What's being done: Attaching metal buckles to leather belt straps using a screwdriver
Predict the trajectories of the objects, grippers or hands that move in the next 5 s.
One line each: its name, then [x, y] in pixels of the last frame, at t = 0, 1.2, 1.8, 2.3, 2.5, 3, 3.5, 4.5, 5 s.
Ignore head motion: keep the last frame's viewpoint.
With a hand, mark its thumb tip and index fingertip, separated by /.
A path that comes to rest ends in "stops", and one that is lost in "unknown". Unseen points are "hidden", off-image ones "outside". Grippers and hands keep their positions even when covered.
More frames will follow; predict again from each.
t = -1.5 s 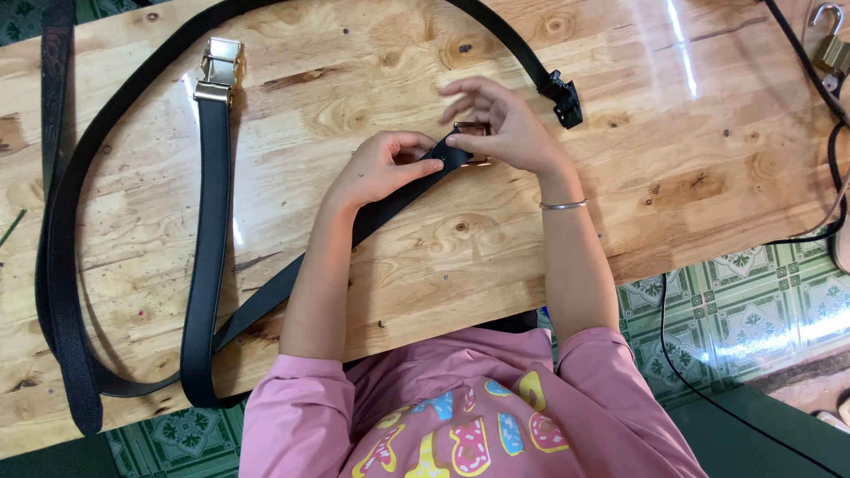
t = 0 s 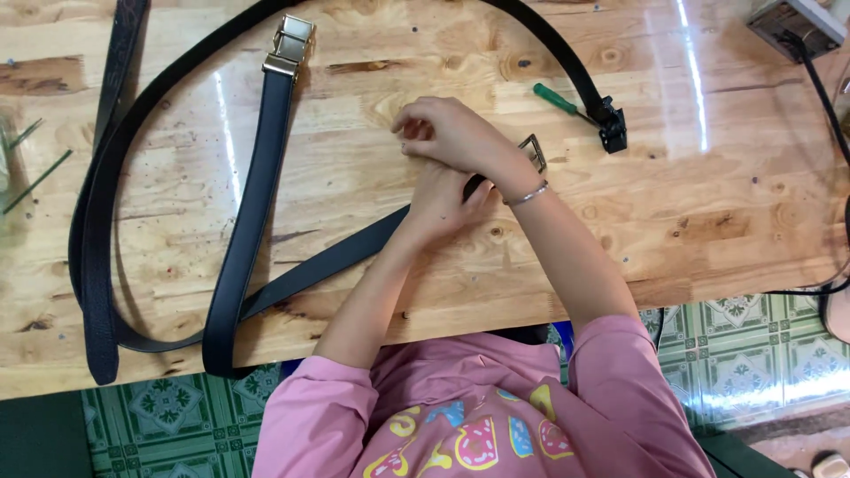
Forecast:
black leather belt with pin buckle: [319, 268] [325, 249] [329, 245] [315, 252] [314, 253] [310, 256] [312, 253] [342, 244] [349, 240]
left hand: [493, 174]/[467, 190] [474, 152]/[467, 135] [480, 147]/[477, 133] [476, 156]/[474, 142] [473, 152]/[474, 140] [463, 150]/[475, 134] [473, 147]/[477, 135] [482, 137]/[482, 134] [485, 138]/[483, 140]
right hand: [405, 150]/[401, 132] [490, 133]/[491, 121] [482, 135]/[488, 127] [484, 141]/[482, 135] [487, 137]/[482, 132] [470, 149]/[471, 140] [492, 141]/[484, 132] [501, 147]/[501, 106] [504, 148]/[505, 99]

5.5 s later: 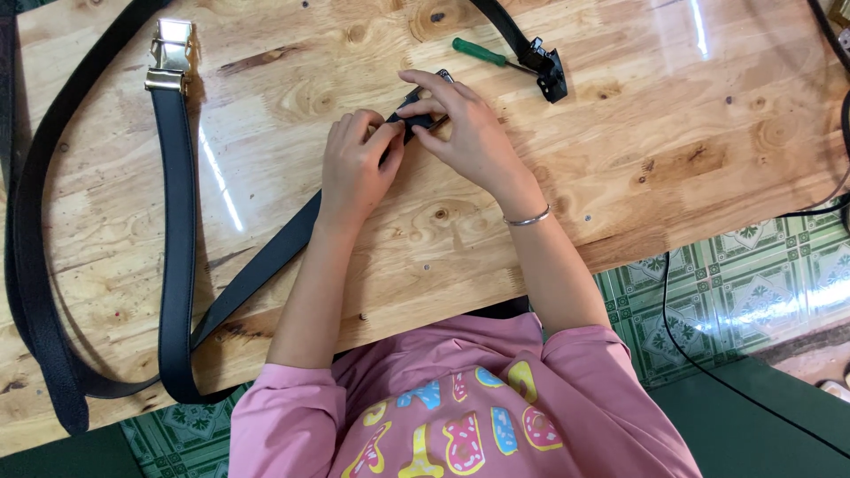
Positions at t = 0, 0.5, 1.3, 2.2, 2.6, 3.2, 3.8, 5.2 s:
left hand: [398, 132]/[399, 129] [399, 137]/[397, 139] [401, 135]/[405, 106] [404, 125]/[396, 118] [401, 135]/[393, 128] [402, 128]/[391, 122] [402, 125]/[383, 109] [404, 132]/[393, 112]
right hand: [417, 131]/[401, 76] [415, 130]/[398, 78] [416, 131]/[401, 71] [415, 130]/[400, 73] [417, 132]/[398, 75] [412, 130]/[396, 77] [416, 127]/[394, 79] [482, 71]/[488, 44]

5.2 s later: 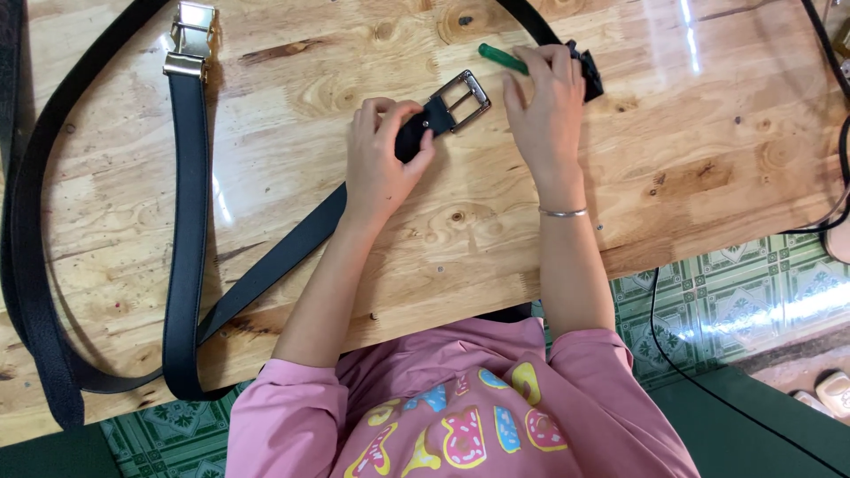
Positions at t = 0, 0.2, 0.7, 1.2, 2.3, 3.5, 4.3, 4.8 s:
green-handled screwdriver: [513, 62] [507, 54] [460, 90] [448, 100] [447, 107] [443, 107] [442, 99] [444, 108]
right hand: [508, 76]/[516, 50] [506, 64]/[510, 47] [453, 95]/[462, 88] [442, 111]/[451, 70] [449, 101]/[449, 71] [441, 106]/[445, 78] [455, 103]/[456, 71] [445, 108]/[446, 88]

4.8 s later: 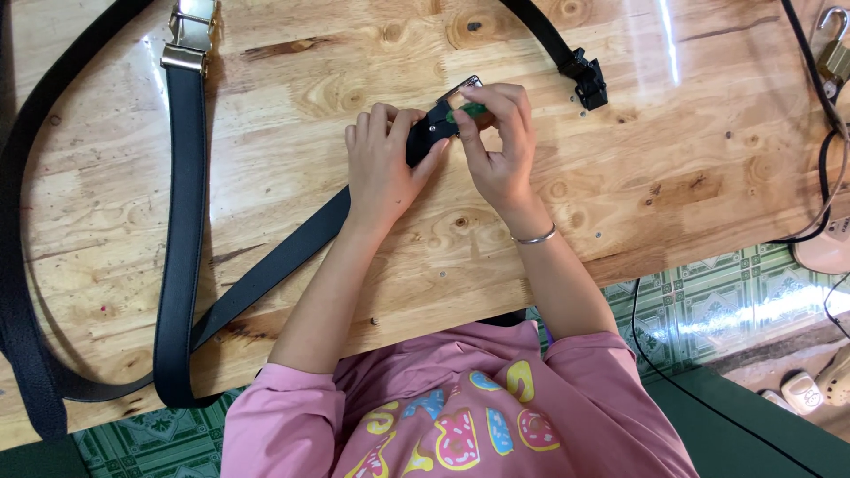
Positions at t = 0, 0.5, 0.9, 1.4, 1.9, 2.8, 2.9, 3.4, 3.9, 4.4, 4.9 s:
right hand: [462, 112]/[465, 92] [474, 116]/[467, 93] [478, 118]/[464, 102] [479, 118]/[466, 102] [457, 115]/[462, 83] [482, 109]/[471, 77] [482, 106]/[474, 67] [466, 111]/[461, 75] [453, 119]/[457, 98] [444, 123]/[447, 105] [471, 112]/[468, 69]

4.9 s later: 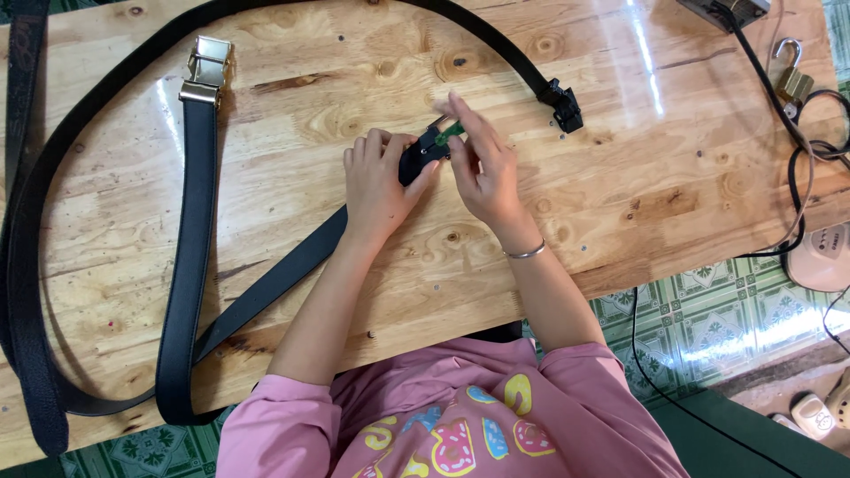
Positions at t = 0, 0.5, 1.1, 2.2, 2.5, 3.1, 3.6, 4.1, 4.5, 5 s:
green-handled screwdriver: [446, 135] [443, 138] [444, 145] [444, 136] [450, 132] [615, 92] [470, 126] [458, 131] [458, 134] [448, 140]
right hand: [456, 133]/[452, 96] [445, 134]/[439, 106] [431, 147]/[431, 130] [460, 136]/[451, 102] [449, 133]/[453, 88] [630, 90]/[643, 68] [474, 122]/[480, 98] [456, 127]/[468, 108] [441, 134]/[462, 111] [448, 130]/[451, 108]

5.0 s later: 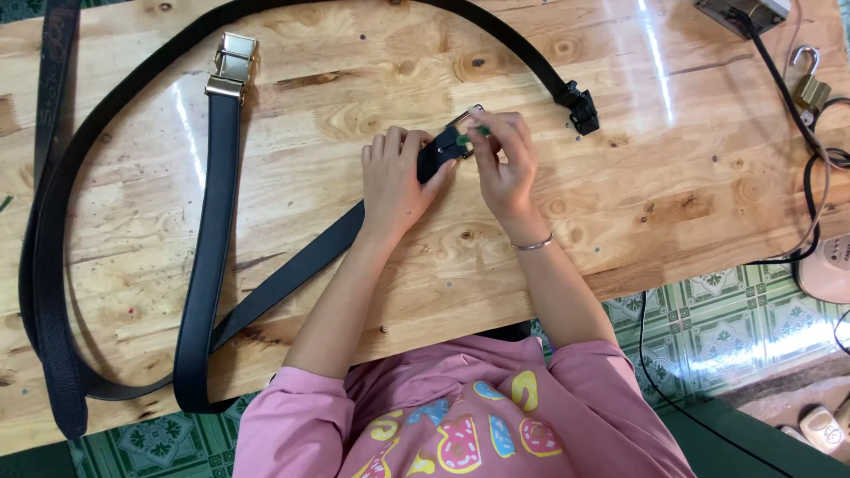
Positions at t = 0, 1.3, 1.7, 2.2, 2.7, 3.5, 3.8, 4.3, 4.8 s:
green-handled screwdriver: [469, 137] [466, 136] [462, 139] [453, 145] [459, 137] stops
right hand: [469, 127]/[473, 106] [480, 138]/[468, 110] [466, 136]/[463, 120] [471, 146]/[453, 124] [469, 138]/[463, 104] [461, 136]/[460, 116] [477, 134]/[467, 99] [468, 135]/[466, 108] [469, 136]/[460, 106]

